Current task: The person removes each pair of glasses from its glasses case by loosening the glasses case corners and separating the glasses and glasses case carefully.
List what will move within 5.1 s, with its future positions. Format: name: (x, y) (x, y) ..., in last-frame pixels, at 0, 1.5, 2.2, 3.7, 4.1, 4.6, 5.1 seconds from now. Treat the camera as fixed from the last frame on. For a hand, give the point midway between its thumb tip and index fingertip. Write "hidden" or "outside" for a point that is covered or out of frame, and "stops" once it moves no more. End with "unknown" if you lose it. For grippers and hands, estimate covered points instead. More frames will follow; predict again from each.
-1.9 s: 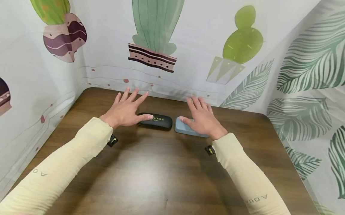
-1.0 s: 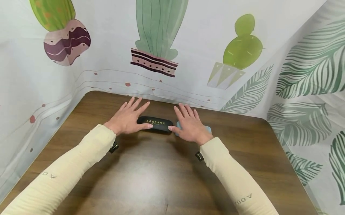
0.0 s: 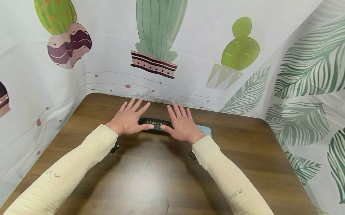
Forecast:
right hand: (166, 116) (162, 121) unknown

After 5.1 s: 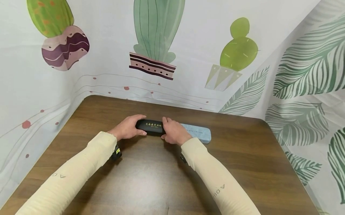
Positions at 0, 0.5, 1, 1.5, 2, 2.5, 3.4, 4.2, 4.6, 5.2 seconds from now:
black glasses case: (151, 127) (151, 127) (151, 126) (152, 124) (152, 122) (152, 123) (153, 129) (153, 137) (153, 140) (150, 144)
left hand: (147, 125) (146, 125) (145, 124) (144, 122) (145, 120) (145, 122) (143, 129) (143, 137) (143, 141) (141, 145)
right hand: (163, 128) (164, 130) (164, 129) (163, 128) (164, 126) (165, 127) (165, 132) (165, 140) (165, 143) (163, 148)

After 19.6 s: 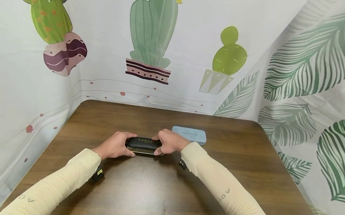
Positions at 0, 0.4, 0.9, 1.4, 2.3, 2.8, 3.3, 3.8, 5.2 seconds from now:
right hand: (154, 149) (154, 148) (154, 148) (154, 147) (154, 148) (154, 146) (154, 145) (155, 138) (154, 136)

